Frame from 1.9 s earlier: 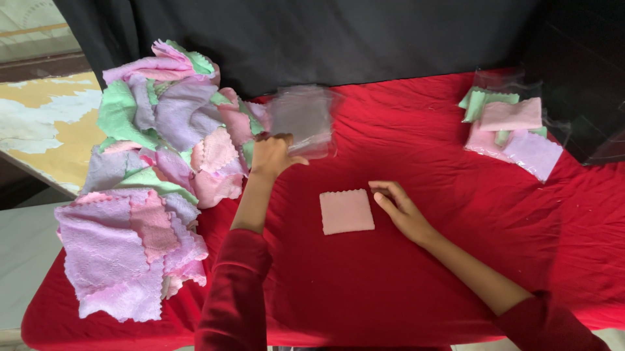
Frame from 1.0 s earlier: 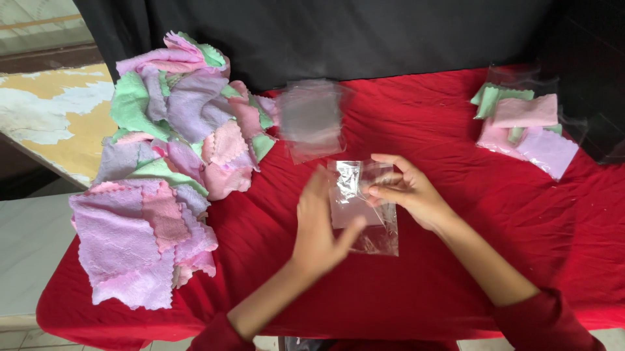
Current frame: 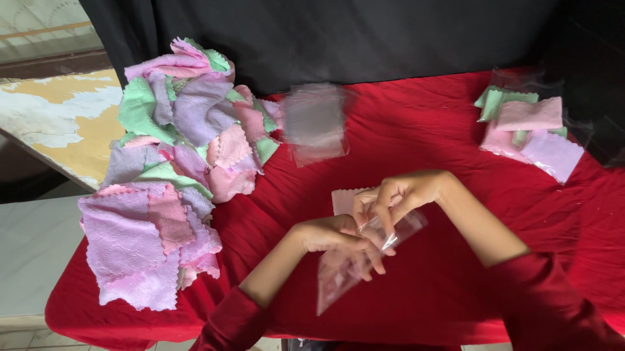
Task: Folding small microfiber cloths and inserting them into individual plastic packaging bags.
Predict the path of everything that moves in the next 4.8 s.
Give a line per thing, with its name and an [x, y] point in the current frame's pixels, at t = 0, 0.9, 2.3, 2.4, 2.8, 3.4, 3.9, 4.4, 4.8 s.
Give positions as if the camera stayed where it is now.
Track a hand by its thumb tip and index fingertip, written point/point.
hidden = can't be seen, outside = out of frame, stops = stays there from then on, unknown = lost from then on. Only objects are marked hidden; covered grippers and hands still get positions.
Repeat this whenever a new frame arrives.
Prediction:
pink and green microfiber cloth: [355, 207] [362, 214] [378, 177] [378, 178] [395, 190] [400, 201] [394, 202] [387, 206] [389, 208]
clear plastic bag: [366, 252] [378, 256] [374, 228] [375, 230] [380, 227] [381, 224] [371, 236] stops
left hand: [368, 245]/[385, 258] [383, 235]/[386, 238] [367, 212]/[375, 209] [371, 212]/[378, 208] [369, 212]/[375, 205] [367, 205]/[375, 198] [370, 210]/[371, 193] [368, 211]/[372, 196] [377, 217]/[381, 200]
right hand: [383, 234]/[381, 239] [359, 215]/[352, 204] [383, 177]/[389, 130] [383, 178]/[389, 131] [401, 188]/[392, 139] [387, 197]/[376, 141] [367, 205]/[362, 150] [363, 209]/[347, 161] [373, 196]/[362, 163]

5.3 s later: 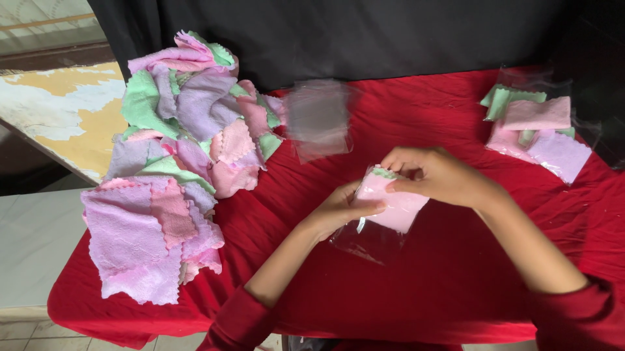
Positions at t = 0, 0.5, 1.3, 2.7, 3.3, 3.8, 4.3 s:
pink and green microfiber cloth: [392, 200] [387, 206] [386, 223] [361, 203] [392, 181] [582, 143] [584, 149]
clear plastic bag: [378, 216] [379, 204] [388, 214] [358, 191] [389, 171] [591, 135] [594, 139]
left hand: [382, 208]/[383, 187] [391, 202]/[392, 173] [397, 204]/[397, 172] [378, 215]/[354, 184] [362, 201]/[349, 174] [363, 202]/[352, 176] [361, 202]/[341, 173]
right hand: [389, 189]/[384, 172] [390, 195]/[393, 188] [392, 209]/[403, 210] [365, 213]/[361, 185] [404, 170]/[419, 134] [547, 147]/[578, 160] [397, 178]/[394, 153]

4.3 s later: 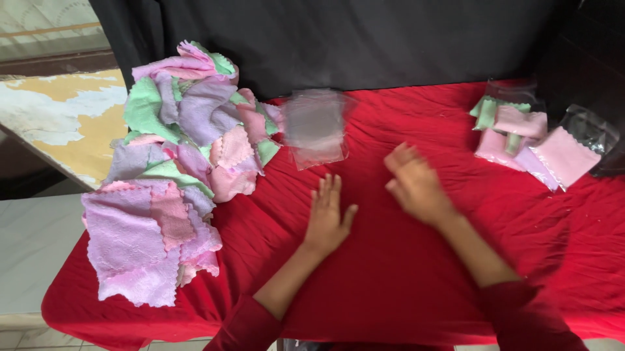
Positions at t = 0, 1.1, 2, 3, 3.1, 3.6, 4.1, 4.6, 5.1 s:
pink and lilac microfiber cloth: hidden [182, 197] [355, 158] [362, 210] [362, 210] [362, 210] [362, 210] [379, 208] [379, 210]
left hand: [355, 205]/[337, 177] [226, 201]/[227, 200] [280, 123]/[276, 123] [360, 213]/[343, 185] [349, 214]/[335, 188] [305, 213]/[296, 190] [302, 234]/[293, 235] [368, 210]/[365, 210] [368, 214]/[347, 183]
right hand: [390, 183]/[388, 158] [364, 202]/[360, 184] [418, 154]/[419, 151] [348, 213]/[345, 187] [353, 212]/[354, 185] [407, 198]/[415, 175] [400, 191]/[396, 177] [364, 207]/[367, 185] [371, 204]/[369, 181]

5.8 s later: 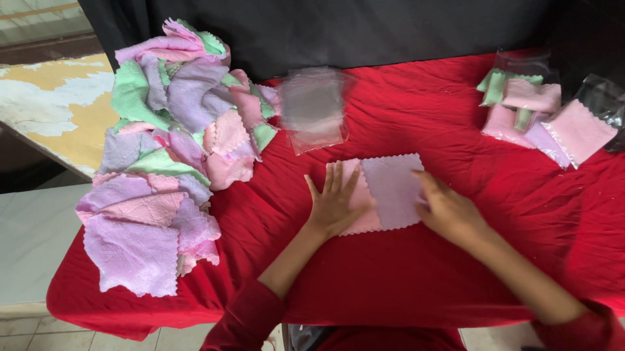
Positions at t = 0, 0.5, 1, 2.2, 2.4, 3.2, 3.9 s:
pink and lilac microfiber cloth: [378, 195] [356, 193] [356, 200] [356, 200] [355, 197] [354, 199] [351, 202]
left hand: [369, 204]/[357, 167] [339, 174]/[335, 171] [346, 188]/[344, 170] [345, 233]/[349, 226] [346, 229]/[350, 224] [338, 187]/[337, 194] [333, 185]/[323, 181]
right hand: [420, 208]/[416, 177] [349, 215]/[327, 202] [343, 176]/[342, 155] [383, 239]/[372, 203] [374, 242]/[358, 208] [364, 190]/[363, 191] [343, 212]/[341, 184]

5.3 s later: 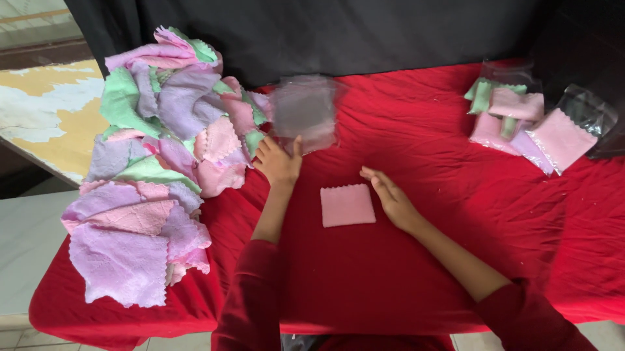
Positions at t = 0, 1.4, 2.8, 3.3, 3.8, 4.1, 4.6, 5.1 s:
pink and lilac microfiber cloth: [348, 206] [348, 206] [348, 204] [387, 171] [392, 145] [375, 162] [379, 170] [388, 177]
clear plastic bag: [305, 119] [363, 214] [369, 230] [364, 210] [365, 205] [366, 211] [359, 213] [356, 210]
left hand: [302, 141]/[271, 140] [334, 184]/[359, 193] [379, 221]/[385, 221] [361, 201]/[369, 204] [365, 200]/[374, 199] [366, 198]/[377, 194] [345, 181]/[367, 179] [344, 181]/[363, 176]
right hand: [374, 177]/[361, 170] [381, 195]/[376, 200] [359, 206]/[345, 187] [384, 170]/[388, 143] [392, 144]/[415, 106] [375, 164]/[388, 119] [384, 172]/[387, 123] [393, 181]/[383, 140]

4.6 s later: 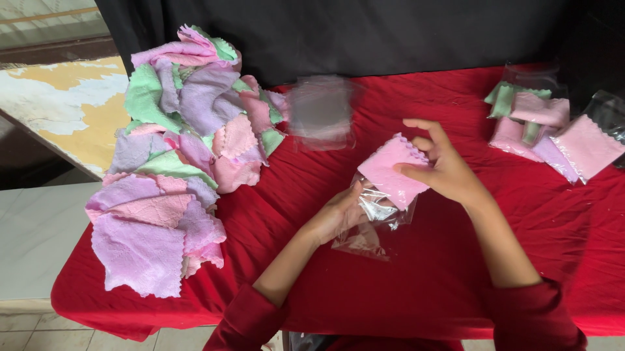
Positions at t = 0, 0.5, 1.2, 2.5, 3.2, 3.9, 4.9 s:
pink and lilac microfiber cloth: [395, 172] [404, 179] [398, 196] [387, 183] [383, 181] [381, 199] [368, 182]
clear plastic bag: [374, 214] [371, 211] [368, 225] [370, 202] [370, 196] [379, 193] [372, 170]
left hand: [361, 181]/[382, 180] [359, 181]/[378, 177] [369, 186]/[384, 179] [377, 193]/[382, 176] [377, 187]/[381, 169] [391, 190]/[394, 157] [353, 173]/[347, 157]
right hand: [400, 174]/[405, 124] [410, 183]/[400, 141] [385, 194]/[374, 146] [393, 181]/[389, 159] [398, 180]/[400, 164] [390, 195]/[387, 189] [389, 168]/[390, 159]

